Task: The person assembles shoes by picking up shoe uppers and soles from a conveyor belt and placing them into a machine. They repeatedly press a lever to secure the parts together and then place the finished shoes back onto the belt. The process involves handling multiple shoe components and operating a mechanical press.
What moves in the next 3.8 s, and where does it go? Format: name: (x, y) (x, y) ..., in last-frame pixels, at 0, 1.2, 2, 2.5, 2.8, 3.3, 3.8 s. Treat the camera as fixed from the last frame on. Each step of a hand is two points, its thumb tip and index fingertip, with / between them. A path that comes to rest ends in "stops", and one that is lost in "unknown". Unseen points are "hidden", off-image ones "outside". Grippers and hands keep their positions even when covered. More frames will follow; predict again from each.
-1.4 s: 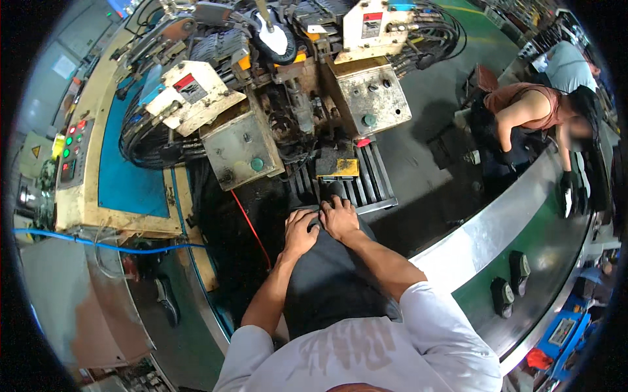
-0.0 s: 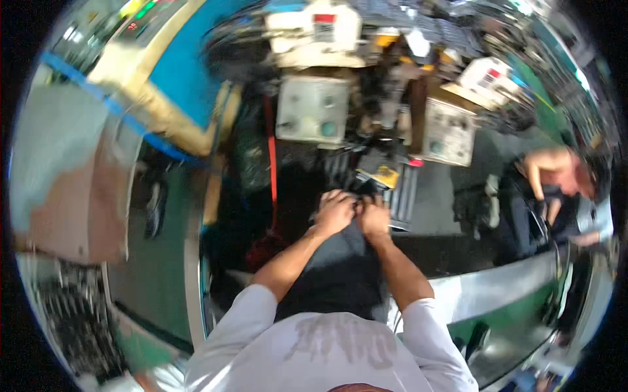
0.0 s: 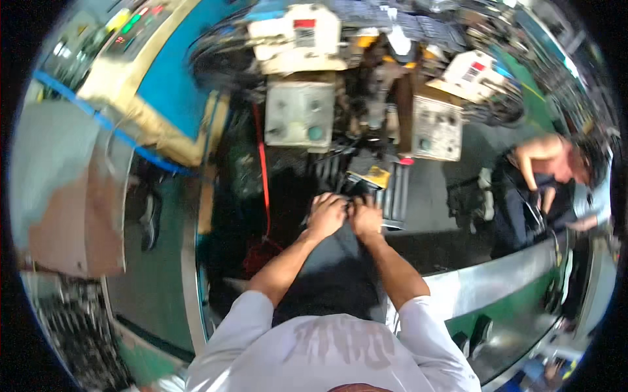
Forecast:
black shoe on last with white insole: (398, 41) (398, 41) (398, 41) (398, 78) (351, 142) (168, 208) (149, 216)
left hand: (343, 210)/(345, 203) (334, 192)/(337, 187) (363, 55)/(358, 65) (384, 71)/(386, 75) (328, 150)/(330, 141) (182, 230)/(165, 214) (167, 239)/(159, 224)

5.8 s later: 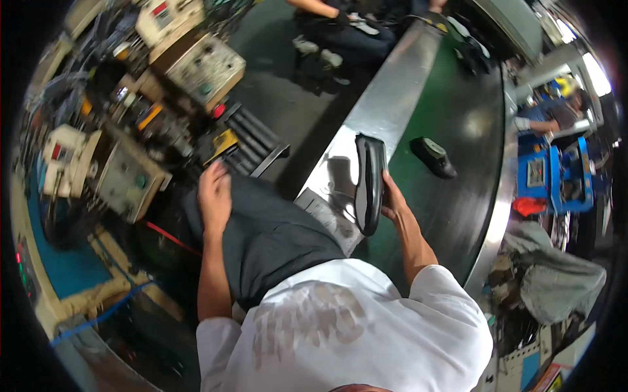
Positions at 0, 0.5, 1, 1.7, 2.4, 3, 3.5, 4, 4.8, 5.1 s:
black shoe on last with white insole: (369, 184) (236, 225) (213, 221) (225, 222) (228, 217) (205, 237) (118, 124) (124, 88) (109, 77) (105, 75)
left hand: (225, 178)/(218, 161) (201, 196)/(199, 186) (192, 218)/(176, 196) (251, 241)/(200, 201) (247, 235)/(217, 200) (185, 223)/(178, 220) (210, 198)/(198, 192) (216, 191)/(207, 186) (211, 198)/(203, 193) (214, 199)/(205, 194)
right hand: (387, 168)/(367, 172) (256, 228)/(252, 203) (248, 233)/(237, 194) (259, 218)/(232, 182) (252, 221)/(234, 183) (227, 258)/(209, 216) (164, 151)/(132, 130) (150, 114)/(132, 94) (123, 105)/(110, 83) (118, 98)/(101, 82)

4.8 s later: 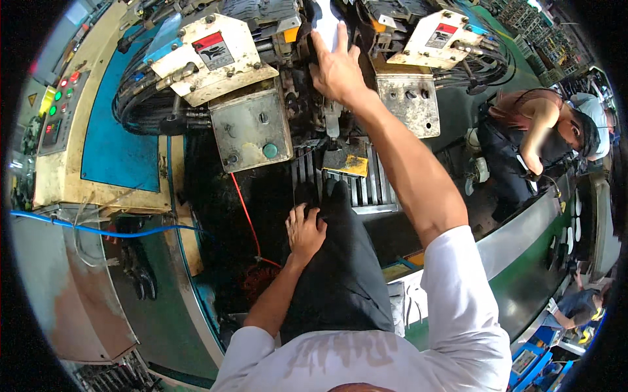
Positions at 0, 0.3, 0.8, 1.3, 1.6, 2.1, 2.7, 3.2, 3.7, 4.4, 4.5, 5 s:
black shoe on last with white insole: (474, 324) (474, 324) (474, 324) (474, 324) (465, 322) (447, 330) (388, 310) (352, 311) (355, 320) (365, 310) (367, 310) (338, 283)
left hand: (320, 221)/(316, 211) (321, 224)/(317, 213) (318, 220)/(316, 209) (305, 213)/(304, 202) (299, 212)/(298, 200) (309, 214)/(310, 202) (388, 250)/(389, 229) (336, 252)/(343, 241) (331, 306)/(335, 257) (360, 315)/(372, 298) (363, 314)/(373, 294) (316, 234)/(309, 214)
right hand: (315, 68)/(318, 30) (316, 57)/(309, 18) (308, 67)/(306, 26) (447, 321)/(457, 313) (458, 326)/(472, 318) (440, 323)/(442, 325) (405, 275)/(368, 272) (353, 304)/(362, 276) (350, 308)/(373, 263) (347, 287)/(375, 254) (348, 287)/(376, 253) (330, 297)/(350, 252)

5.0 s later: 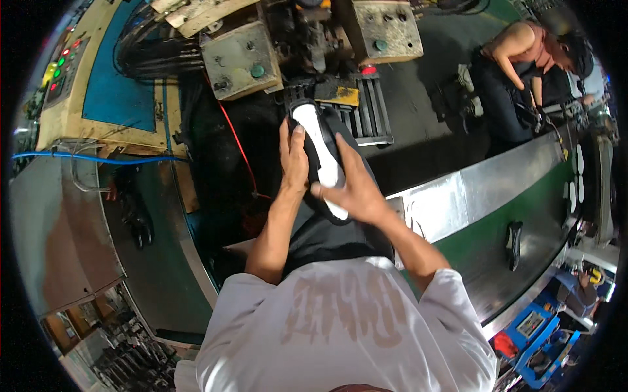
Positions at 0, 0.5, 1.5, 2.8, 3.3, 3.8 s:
black shoe on last with white insole: outside outside (287, 147) (297, 134) (199, 189) (147, 194)
black shoe on last with white insole: (320, 160) (380, 104) outside outside outside outside
left hand: (299, 127)/(294, 115) (281, 36)/(273, 33) (274, 149)/(276, 138) (291, 158)/(286, 142) (217, 200)/(198, 191) (169, 218)/(158, 199)
right hand: (317, 192)/(335, 140) (373, 160)/(377, 123) (304, 27)/outside outside (345, 87)/(335, 67) (363, 123)/(355, 111)

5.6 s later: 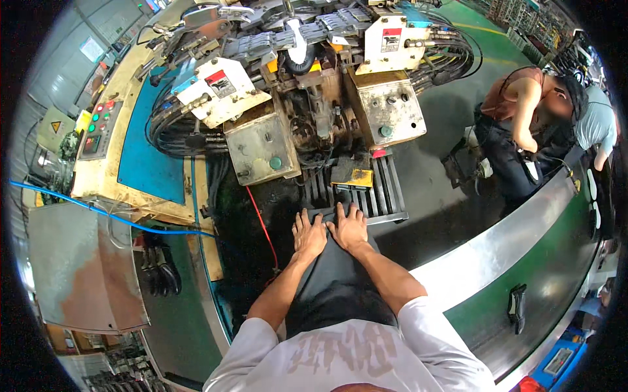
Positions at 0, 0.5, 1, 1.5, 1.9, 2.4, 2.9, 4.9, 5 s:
black shoe on last with white insole: (298, 49) (298, 49) (298, 49) (298, 49) (298, 49) (307, 105) (208, 267) hidden hidden
left hand: (323, 226)/(319, 214) (324, 224)/(319, 211) (322, 225)/(317, 211) (282, 179)/(284, 179) (291, 99)/(297, 102) (299, 120)/(297, 105) (221, 273)/(202, 266) (302, 229)/(303, 215) (303, 230)/(303, 215)
right hand: (329, 224)/(342, 204) (328, 223)/(342, 201) (327, 224)/(340, 203) (328, 223)/(340, 203) (332, 222)/(345, 204) (340, 217)/(353, 200) (339, 218)/(348, 197) (491, 330)/(508, 327) (495, 326)/(512, 322)

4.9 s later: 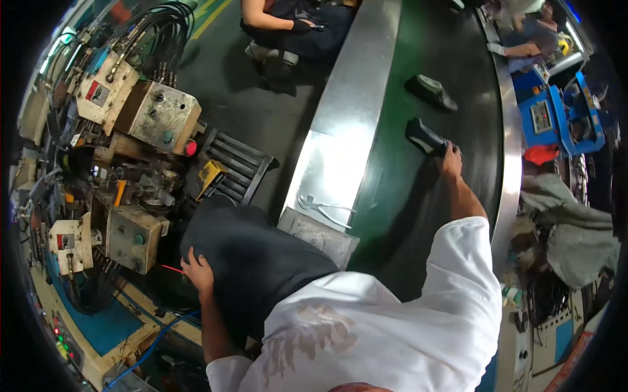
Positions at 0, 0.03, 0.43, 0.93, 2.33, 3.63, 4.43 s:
black shoe on last with white insole: (428, 138) (428, 139) (425, 153) (403, 176) (200, 269) (120, 239) (102, 170)
left hand: (200, 255)/(190, 246) (201, 255)/(190, 246) (202, 253)/(192, 243) (208, 235)/(198, 221) (227, 273)/(190, 250) (174, 244)/(164, 239) (205, 235)/(196, 230)
right hand: (439, 161)/(452, 144) (439, 155)/(451, 137) (424, 164)/(438, 157) (398, 192)/(409, 181) (236, 251)/(217, 222) (170, 247)/(142, 239) (127, 196)/(104, 183)

